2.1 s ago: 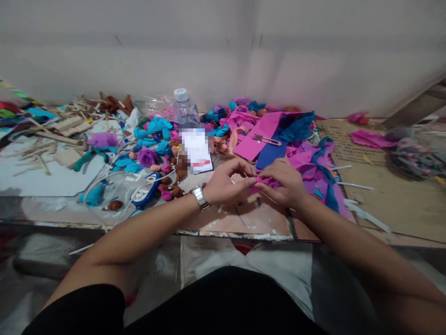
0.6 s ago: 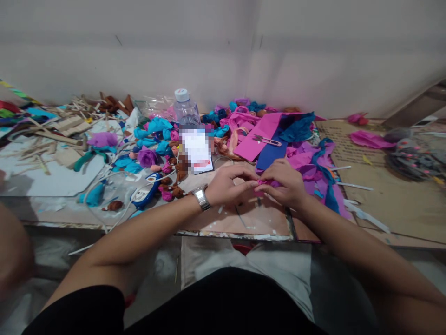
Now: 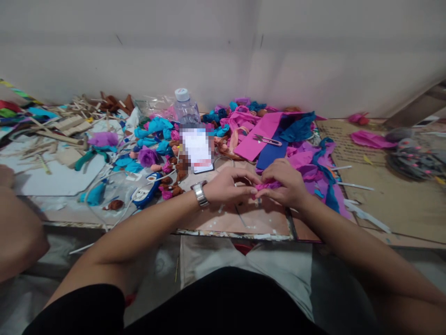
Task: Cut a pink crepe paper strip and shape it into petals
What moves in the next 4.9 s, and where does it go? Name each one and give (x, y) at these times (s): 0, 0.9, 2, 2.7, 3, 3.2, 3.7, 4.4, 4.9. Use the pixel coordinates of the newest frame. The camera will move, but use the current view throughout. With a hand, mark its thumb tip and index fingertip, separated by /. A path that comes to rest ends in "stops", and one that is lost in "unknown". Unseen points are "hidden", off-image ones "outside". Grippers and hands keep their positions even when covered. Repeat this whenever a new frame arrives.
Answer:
left hand: (260, 193)/(259, 187) (257, 186)/(259, 182) (260, 185)/(259, 178) (259, 187)/(260, 171) (260, 187)/(261, 165) (260, 185)/(261, 162) (259, 182)/(259, 158) (258, 178)/(258, 170) (259, 180)/(253, 174)
right hand: (254, 200)/(262, 185) (257, 187)/(261, 182) (261, 187)/(260, 177) (259, 188)/(260, 178) (257, 190)/(255, 182) (254, 192)/(254, 183) (253, 189)/(253, 179) (255, 185)/(252, 176) (253, 186)/(255, 179)

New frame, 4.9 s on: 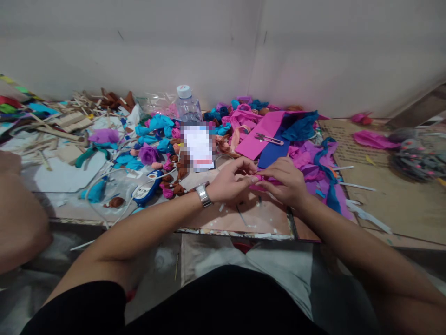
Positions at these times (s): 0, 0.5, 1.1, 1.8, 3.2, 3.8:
right hand: (255, 185)/(256, 177) (255, 186)/(260, 181) (254, 187)/(258, 181) (259, 178)/(260, 178) (269, 175)/(265, 167) (260, 181)/(256, 176)

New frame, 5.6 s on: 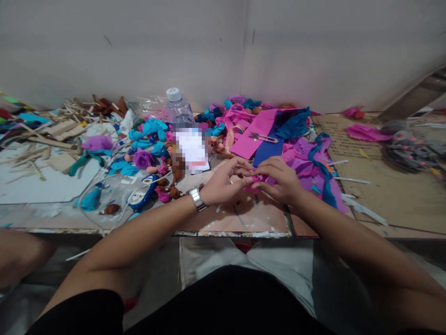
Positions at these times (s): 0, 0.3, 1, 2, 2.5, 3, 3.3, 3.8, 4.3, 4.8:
small pink crepe paper piece: (256, 182) (255, 186) (256, 185) (255, 173) (256, 173) (259, 171) (255, 180) (255, 181) (248, 180) (251, 178)
left hand: (255, 180)/(250, 170) (257, 181)/(251, 171) (256, 181)/(252, 173) (252, 171)/(244, 175) (249, 170)/(242, 175) (250, 170)/(242, 174) (252, 176)/(249, 170) (255, 182)/(255, 170) (252, 173)/(248, 171) (256, 181)/(250, 175)
right hand: (252, 188)/(252, 176) (253, 187)/(253, 177) (252, 193)/(252, 177) (255, 187)/(261, 173) (258, 184)/(262, 172) (263, 179)/(267, 167) (252, 189)/(258, 175) (249, 195)/(252, 177) (252, 182)/(256, 179) (254, 180)/(259, 179)

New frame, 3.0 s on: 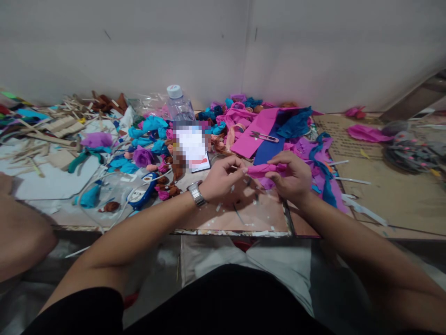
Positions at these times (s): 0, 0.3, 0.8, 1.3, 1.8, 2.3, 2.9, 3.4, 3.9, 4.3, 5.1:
small pink crepe paper piece: (260, 170) (256, 179) (256, 180) (249, 179) (252, 177) stops
left hand: (251, 168)/(243, 173) (253, 175)/(250, 169) (256, 181)/(256, 169) (253, 172)/(249, 170) (257, 180)/(251, 174) (256, 178)/(255, 177) (258, 180)/(258, 179) (256, 183)/(257, 177) (258, 184)/(254, 182) (255, 177)/(253, 177) (253, 177)/(256, 182)
right hand: (265, 178)/(268, 166) (253, 188)/(259, 174) (250, 194)/(253, 176) (253, 180)/(257, 178) (255, 179)/(260, 178) (253, 185)/(259, 179) (256, 185)/(251, 175) (257, 185)/(252, 174) (254, 189)/(250, 177) (256, 183)/(257, 180) (256, 182)/(253, 171)

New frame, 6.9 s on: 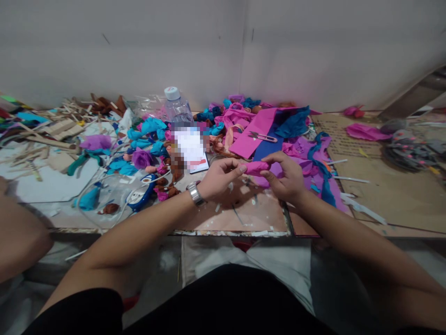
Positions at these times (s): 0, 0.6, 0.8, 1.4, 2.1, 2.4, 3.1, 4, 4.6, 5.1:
small pink crepe paper piece: (256, 168) (254, 173) (252, 177) (250, 180) (250, 177) (250, 176) (250, 178) (256, 172) (250, 185) (251, 173)
left hand: (250, 168)/(241, 174) (249, 171)/(246, 166) (255, 182)/(253, 165) (252, 174)/(249, 170) (255, 179)/(251, 173) (254, 180)/(253, 174) (255, 182)/(258, 176) (252, 172)/(243, 176) (256, 184)/(255, 180) (250, 170)/(251, 171)
right hand: (260, 173)/(261, 162) (254, 182)/(254, 172) (251, 185)/(249, 175) (252, 182)/(254, 173) (254, 180)/(257, 178) (253, 180)/(258, 176) (252, 187)/(259, 175) (261, 181)/(262, 169) (251, 192)/(249, 179) (251, 180)/(256, 175)

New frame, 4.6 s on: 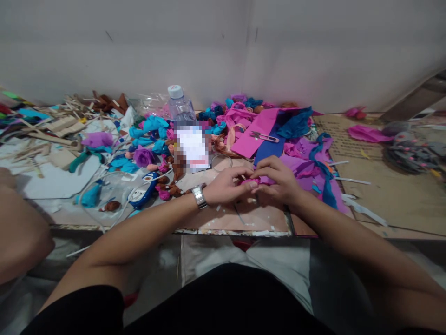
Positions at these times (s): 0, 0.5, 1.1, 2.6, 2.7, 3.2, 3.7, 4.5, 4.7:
small pink crepe paper piece: (252, 184) (253, 173) (254, 174) (254, 175) (253, 174) (252, 172) (253, 175) (251, 178) (252, 179)
left hand: (258, 183)/(257, 180) (253, 170)/(253, 170) (254, 171)/(254, 176) (257, 178)/(254, 174) (256, 177)/(252, 172) (254, 173)/(255, 173) (254, 176)/(258, 177) (252, 175)/(254, 179) (253, 175)/(254, 182)
right hand: (252, 192)/(251, 178) (253, 180)/(258, 175) (253, 180)/(258, 177) (255, 182)/(251, 172) (255, 181)/(253, 171) (256, 179)/(259, 174) (256, 180)/(259, 175) stops

